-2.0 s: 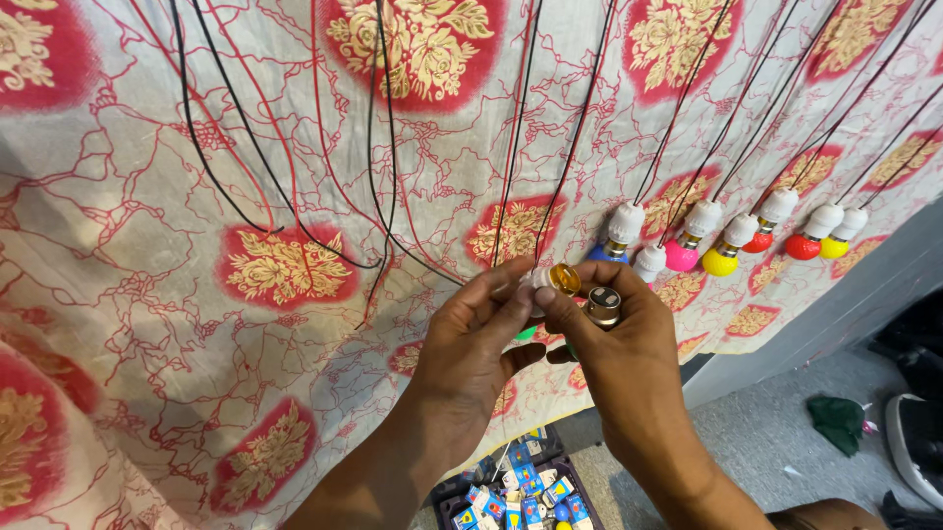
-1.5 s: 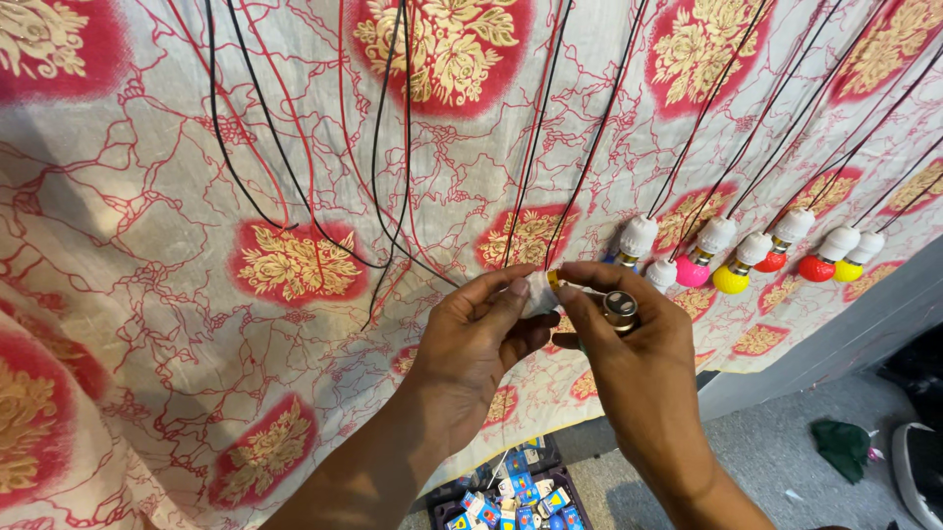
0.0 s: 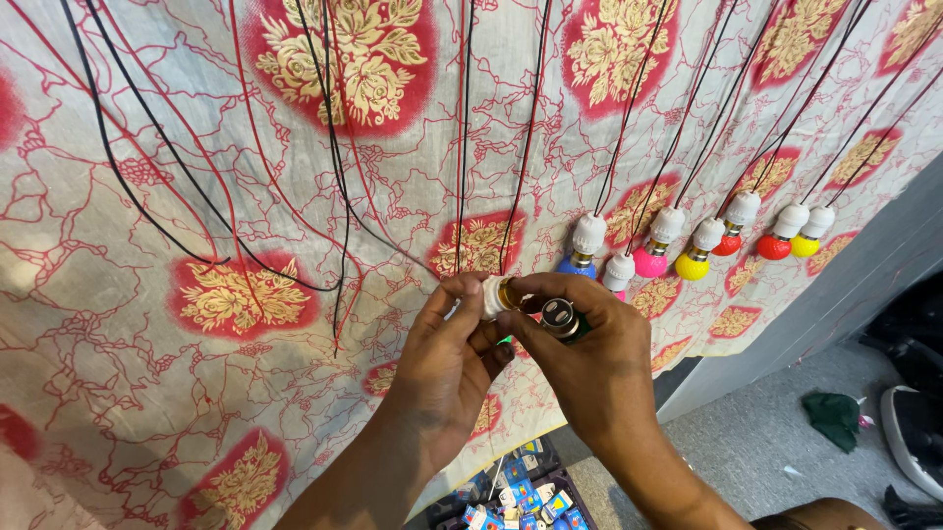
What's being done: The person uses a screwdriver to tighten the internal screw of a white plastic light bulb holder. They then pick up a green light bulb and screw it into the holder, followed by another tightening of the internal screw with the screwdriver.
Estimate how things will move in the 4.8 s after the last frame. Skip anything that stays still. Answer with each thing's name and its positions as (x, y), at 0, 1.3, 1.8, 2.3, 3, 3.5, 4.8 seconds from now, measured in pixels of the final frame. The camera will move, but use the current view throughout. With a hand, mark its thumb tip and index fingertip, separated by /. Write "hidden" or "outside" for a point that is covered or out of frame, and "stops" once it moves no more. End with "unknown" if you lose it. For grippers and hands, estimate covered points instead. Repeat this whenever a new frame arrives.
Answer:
white bulb holder with brass socket: (498, 294) (509, 301) (502, 304) (488, 304) (451, 330) (415, 356) (415, 356)
green light bulb: (564, 321) (572, 352) (559, 351) (534, 345) (515, 365) (479, 423) (742, 491)
left hand: (470, 287)/(480, 286) (479, 294)/(502, 293) (474, 297)/(497, 288) (465, 299)/(487, 288) (472, 348)/(481, 333) (445, 392)/(450, 359) (717, 460)/(714, 474)
right hand: (506, 320)/(516, 289) (519, 325)/(527, 299) (508, 328)/(519, 312) (495, 328)/(503, 310) (497, 347)/(517, 331) (494, 408)/(494, 387) (790, 494)/(781, 498)

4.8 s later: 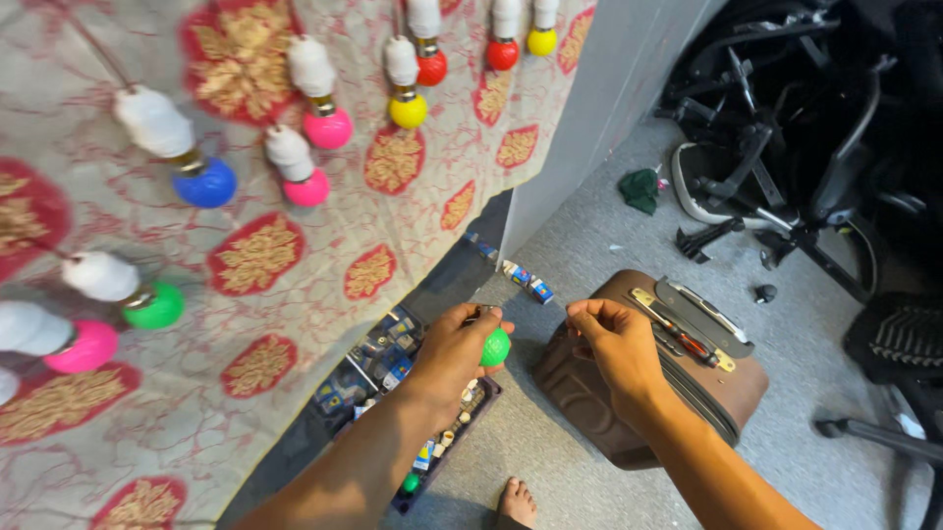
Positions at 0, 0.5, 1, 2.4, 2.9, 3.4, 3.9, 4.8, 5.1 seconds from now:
green light bulb: (492, 344) (569, 337) (582, 330) hidden (655, 334) (666, 324) (696, 353) stops
black and red screwdriver: (684, 339) (684, 339) (671, 325) (593, 345) (599, 348) (583, 346) (574, 348) (315, 350) (226, 383)
left hand: (497, 311)/(502, 322) (570, 311)/(570, 315) (593, 320)/(587, 325) (595, 300)/(602, 314) (597, 305)/(602, 322) (587, 303)/(588, 324) (555, 304)/(567, 318) (295, 344)/(316, 335) (67, 352)/outside
right hand: (573, 310)/(568, 317) (641, 316)/(637, 321) (671, 333)/(680, 319) (597, 339)/(590, 333) (650, 328)/(651, 328) (656, 337)/(673, 308) (578, 336)/(569, 343) (331, 362)/(325, 366) (254, 400)/(262, 400)

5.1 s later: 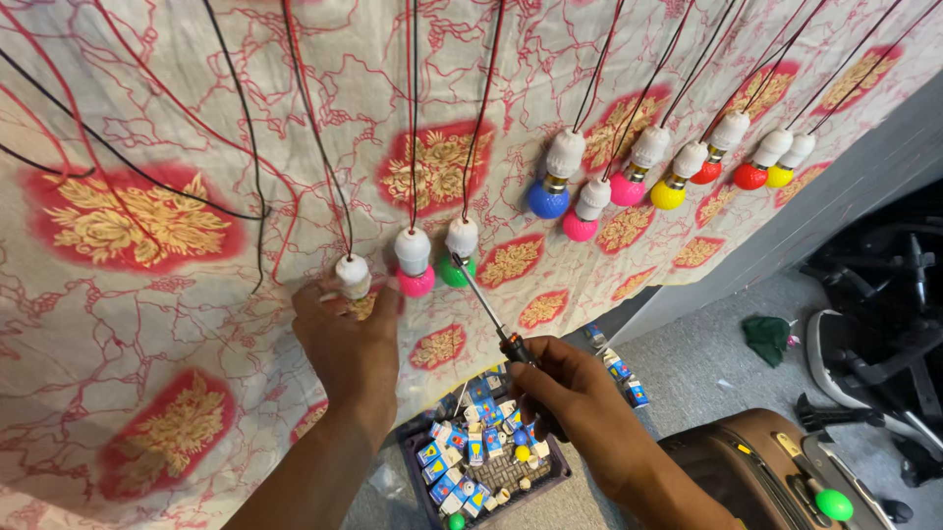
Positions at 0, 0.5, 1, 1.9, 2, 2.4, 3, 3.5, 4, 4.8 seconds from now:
white bulb holder with brass socket: (352, 275) (393, 280) (383, 233) (386, 230) (388, 231) (408, 246) (423, 245) (426, 249) (424, 251) (414, 248)
black and red screwdriver: (514, 349) (495, 352) (527, 327) (521, 331) (526, 332) (573, 275) (591, 258) (587, 253) (583, 240) (563, 242)
left hand: (395, 285)/(336, 286) (392, 278)/(402, 270) (352, 226)/(394, 229) (353, 216)/(398, 228) (353, 216)/(401, 229) (379, 232)/(415, 240) (389, 231)/(427, 239) (400, 233)/(429, 238) (397, 234)/(429, 242) (383, 236)/(420, 238)
right hand: (517, 370)/(510, 372) (493, 386)/(490, 377) (524, 374)/(532, 341) (518, 376)/(526, 343) (527, 372)/(535, 339) (601, 297)/(650, 259) (625, 259)/(733, 214) (615, 258)/(715, 204) (617, 221)/(716, 163) (599, 220)/(715, 177)

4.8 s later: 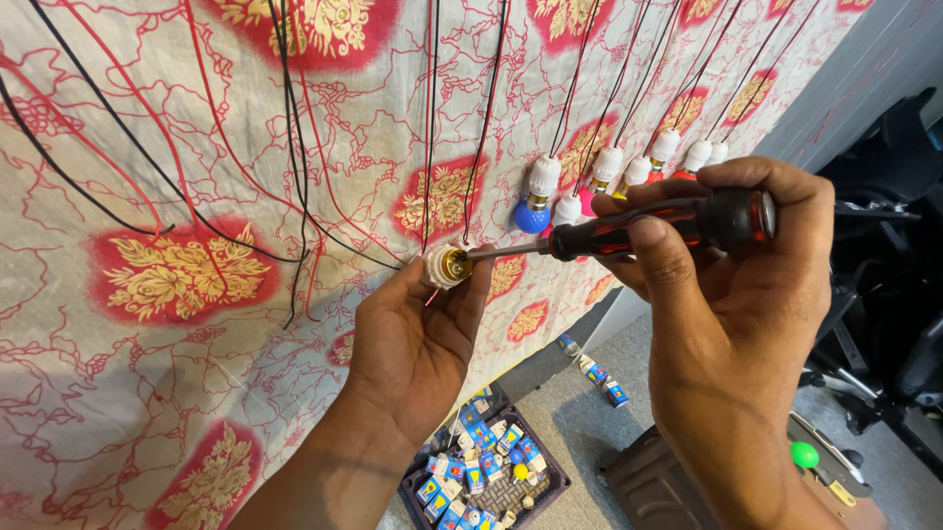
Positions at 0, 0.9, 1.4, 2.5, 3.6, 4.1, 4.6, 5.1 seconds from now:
black and red screwdriver: (613, 236) (604, 231) (614, 228) (611, 215) (599, 216) (595, 219) (584, 225) (581, 234)
right hand: (643, 216)/(719, 178) (639, 214)/(709, 150) (643, 211)/(711, 153) (623, 192)/(694, 136) (624, 198)/(707, 154) (618, 198)/(696, 145) (602, 207)/(668, 151) (596, 218)/(659, 151)

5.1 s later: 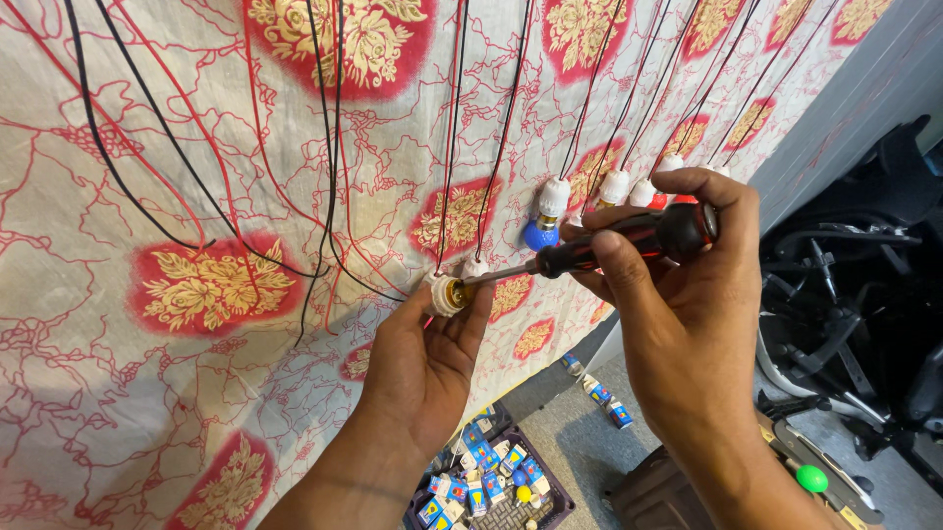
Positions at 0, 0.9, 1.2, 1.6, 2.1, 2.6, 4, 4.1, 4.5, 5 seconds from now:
white bulb holder with brass socket: (448, 294) (449, 301) (452, 295) (454, 300) (464, 304) (472, 289) (475, 290) stops
black and red screwdriver: (592, 252) (590, 253) (600, 253) (594, 257) (599, 248) (621, 235) (643, 236) (642, 237) (643, 234) (630, 230)
left hand: (424, 283)/(446, 277) (428, 289)/(452, 283) (427, 286)/(444, 279) (430, 291)/(454, 286) (439, 292)/(463, 286) (448, 276)/(474, 278) (447, 281)/(475, 281) stops
right hand: (607, 238)/(664, 176) (607, 246)/(659, 184) (623, 243)/(680, 179) (606, 247)/(661, 173) (618, 231)/(672, 155) (652, 223)/(694, 161) (664, 222)/(700, 163) (662, 224)/(699, 164) (645, 227)/(692, 149) (650, 225)/(684, 150)

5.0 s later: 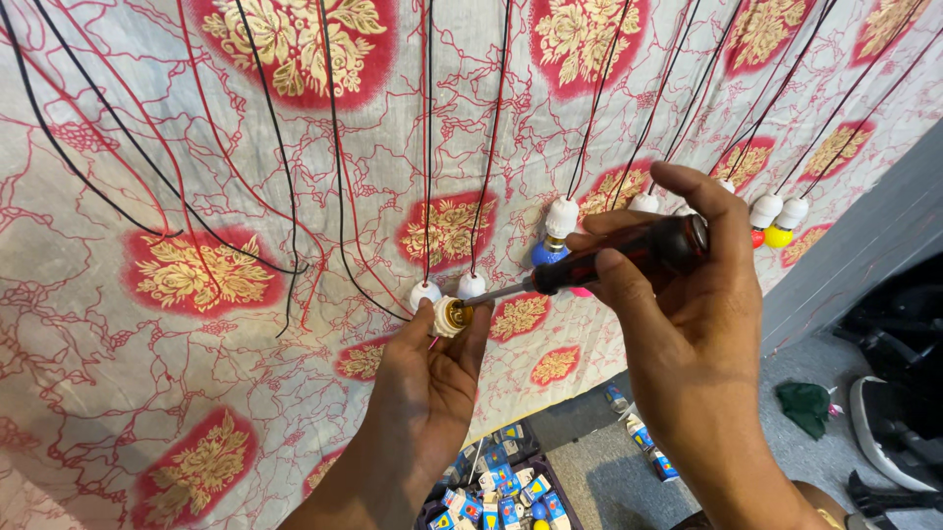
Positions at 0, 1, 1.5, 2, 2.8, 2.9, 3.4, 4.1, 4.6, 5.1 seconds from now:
white bulb holder with brass socket: (451, 315) (435, 305) (423, 322) (406, 334) (410, 328) (412, 329) (407, 331) (400, 328) stops
black and red screwdriver: (585, 266) (549, 261) (520, 279) (496, 301) (514, 287) (511, 292) (497, 300) (483, 307) (477, 311) (472, 319)
left hand: (426, 302)/(452, 304) (409, 289)/(432, 294) (400, 308)/(428, 307) (383, 317)/(414, 309) (387, 313)/(415, 309) (386, 311)/(412, 307) (384, 311)/(414, 302) (372, 312)/(408, 304) stops
right hand: (606, 264)/(653, 183) (566, 250)/(612, 180) (528, 273)/(582, 194) (518, 293)/(556, 197) (539, 275)/(588, 202) (534, 280)/(580, 205) (519, 294)/(566, 219) (502, 296)/(543, 220) (493, 299)/(536, 215) (497, 325)/(528, 226)

